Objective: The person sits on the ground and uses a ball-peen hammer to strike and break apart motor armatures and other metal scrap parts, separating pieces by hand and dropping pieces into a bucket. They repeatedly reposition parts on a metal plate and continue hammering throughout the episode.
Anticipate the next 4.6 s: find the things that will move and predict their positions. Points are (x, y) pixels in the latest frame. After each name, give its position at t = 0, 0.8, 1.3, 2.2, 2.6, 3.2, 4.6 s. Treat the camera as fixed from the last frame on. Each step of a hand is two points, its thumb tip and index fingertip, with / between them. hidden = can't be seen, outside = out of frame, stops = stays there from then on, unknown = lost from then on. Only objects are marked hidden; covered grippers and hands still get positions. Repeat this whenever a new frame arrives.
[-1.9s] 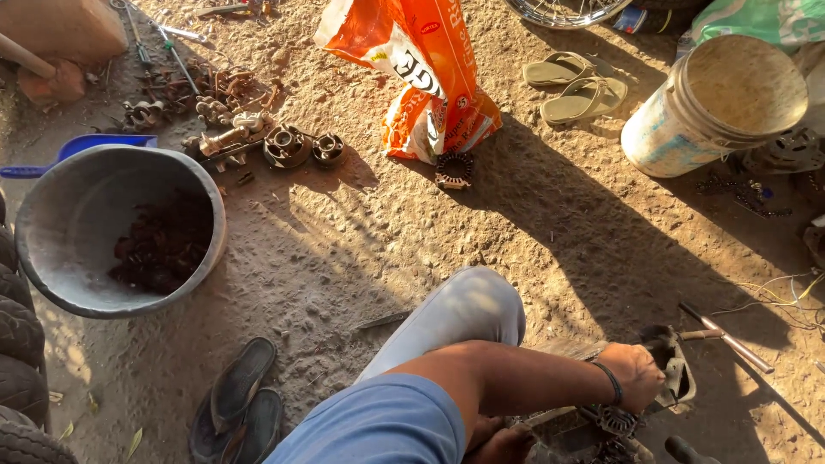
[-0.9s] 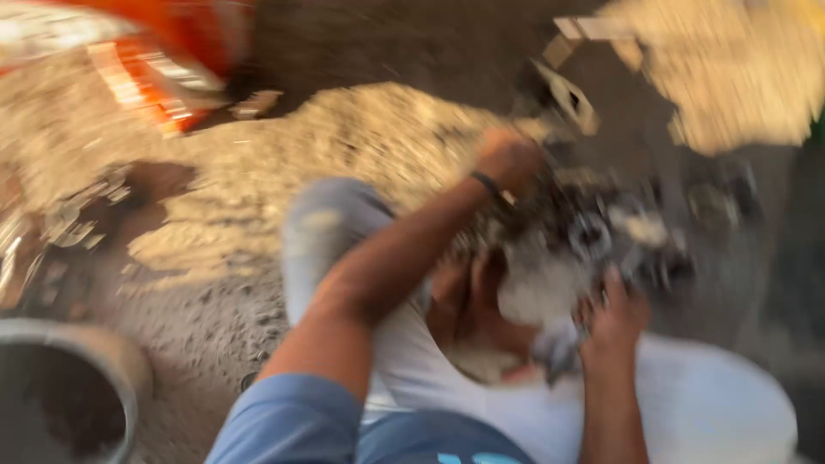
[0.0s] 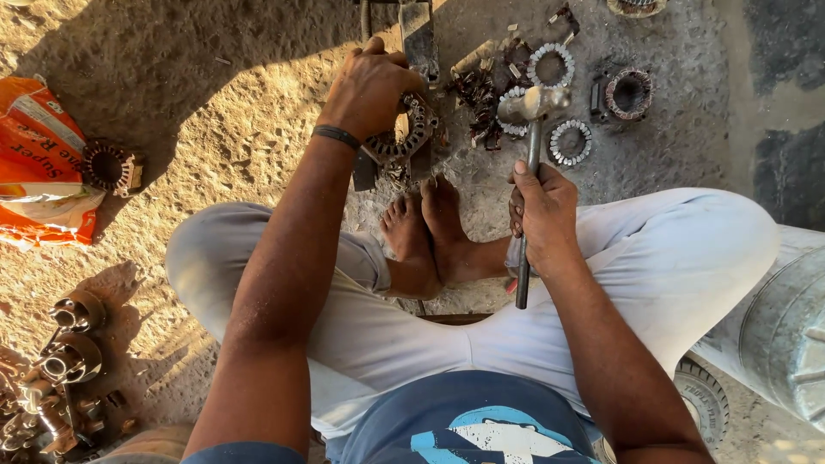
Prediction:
ball-peen hammer: (531, 168) (526, 169) (532, 166) (535, 170) (549, 170) (527, 160) (504, 171)
dark slotted motor stator with square housing: (398, 126) (396, 118) (392, 119) (403, 102) stops
left hand: (402, 93)/(423, 91) (356, 85)/(370, 73) (355, 88)/(365, 77) (446, 111)/(447, 106) (461, 120)/(464, 115) (454, 123)/(451, 121) (448, 131)/(446, 130)
right hand: (518, 164)/(514, 184) (507, 166)/(509, 186) (513, 166)/(516, 188) (515, 170)/(517, 188) (526, 171)/(529, 191) (521, 173)/(515, 193) (500, 185)/(505, 205)

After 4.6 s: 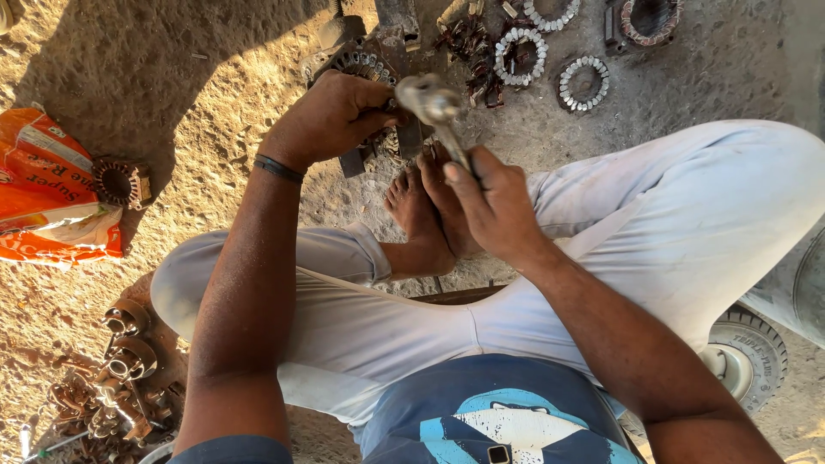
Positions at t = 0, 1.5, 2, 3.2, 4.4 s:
ball-peen hammer: (456, 152) (462, 153) (442, 163) (468, 144) (465, 148)
left hand: (398, 116)/(397, 114) (388, 121)/(396, 116) (386, 129)/(390, 122) (396, 121)/(405, 116) (398, 115)/(401, 111)
right hand: (452, 169)/(463, 186) (451, 171)/(464, 192) (440, 182)/(453, 197) (459, 164)/(462, 182) (454, 163)/(458, 181)

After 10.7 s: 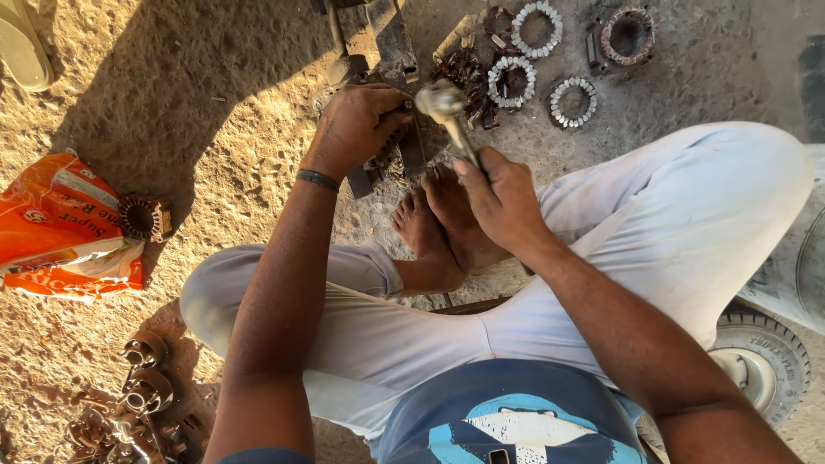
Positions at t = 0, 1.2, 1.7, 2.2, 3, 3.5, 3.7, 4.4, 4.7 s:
ball-peen hammer: (465, 148) (472, 190) hidden hidden outside (464, 34) (471, 44) (432, 58) (423, 44)
thin metal punch: (407, 106) hidden hidden hidden (275, 3) (298, 21) (324, 31) (301, 33) (342, 30)
left hand: (409, 115)/(405, 111) (404, 74)/(400, 79) unknown
right hand: (461, 164)/(466, 181) (455, 144)/(467, 140) unknown

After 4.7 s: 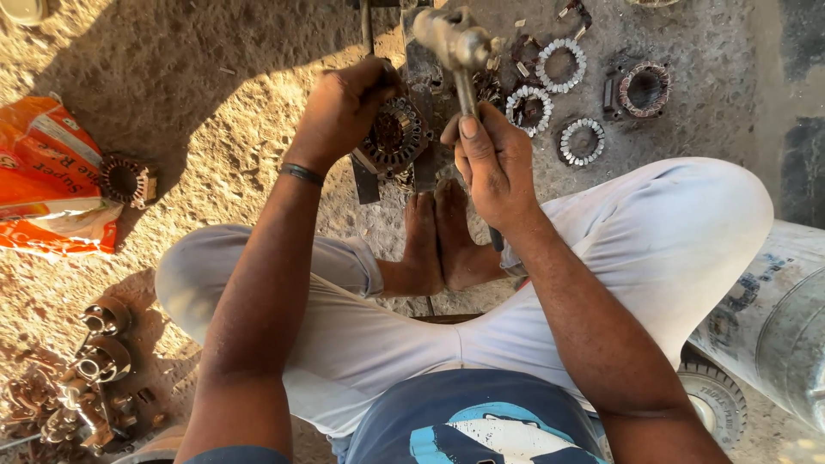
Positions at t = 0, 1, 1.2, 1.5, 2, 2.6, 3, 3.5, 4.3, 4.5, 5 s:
ball-peen hammer: (468, 110) (480, 112) (481, 114) (480, 118) (470, 123) (423, 133) (445, 116) (455, 123) (463, 122) (461, 123) (441, 133)
thin metal punch: (387, 67) (371, 54) (367, 51) (366, 72) (354, 85) (366, 84) (375, 83) (375, 70) (359, 86) (362, 98) (353, 90)
left hand: (392, 86)/(391, 85) (388, 86)/(393, 87) (377, 65)/(388, 68) (377, 86)/(379, 82) (368, 93)/(376, 87) (374, 94)/(382, 90) (383, 92)/(388, 88) (383, 81)/(386, 76) (374, 100)/(379, 95) stops
right hand: (467, 123)/(449, 144) (477, 118)/(466, 150) (479, 120)/(467, 151) (476, 126)/(467, 153) (463, 134)/(459, 160) (421, 145)/(425, 164) (438, 131)/(437, 152) (448, 132)/(448, 159) (455, 127)/(454, 158) (452, 129)/(453, 158) (434, 147)/(440, 165)

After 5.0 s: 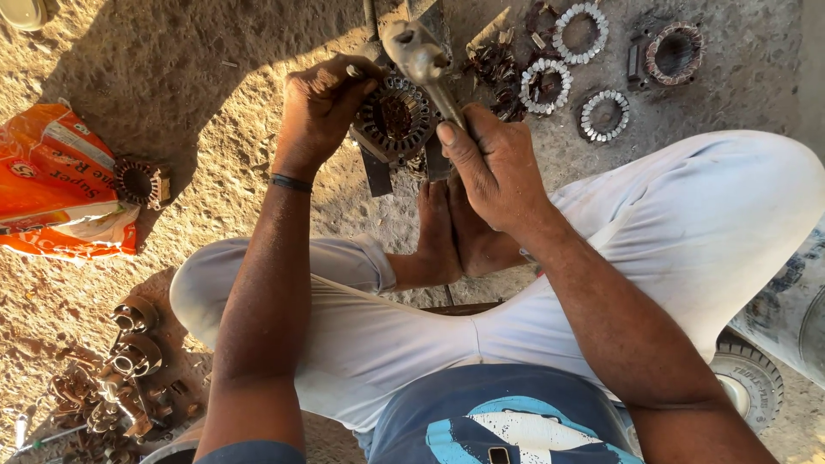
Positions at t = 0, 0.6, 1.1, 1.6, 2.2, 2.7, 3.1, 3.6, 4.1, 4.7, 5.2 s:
ball-peen hammer: (450, 113) (422, 124) (450, 105) (487, 95) (479, 95) (488, 90) (500, 91) (512, 129) (539, 167) (511, 176) (516, 190)
thin metal punch: (353, 72) (369, 70) (382, 69) (334, 24) (372, 78) hidden hidden hidden hidden hidden hidden
flat dark metal chisel: hidden hidden hidden hidden hidden hidden hidden hidden (341, 264) (285, 265) (227, 267)
left hand: (371, 82)/(379, 74) (379, 84)/(386, 78) (386, 79)/(390, 71) (362, 41)/(369, 36) (380, 88)/(385, 80) (331, 66)/(337, 62) (359, 79)/(343, 79) unknown
right hand: (443, 130)/(451, 149) (420, 144)/(439, 162) (445, 124)/(443, 148) (476, 100)/(478, 138) (469, 107)/(466, 135) (480, 98)/(472, 129) (491, 91)/(487, 128) (490, 108)/(500, 129) (537, 175)/(523, 149) (520, 190)/(507, 162) (510, 197)/(508, 178)

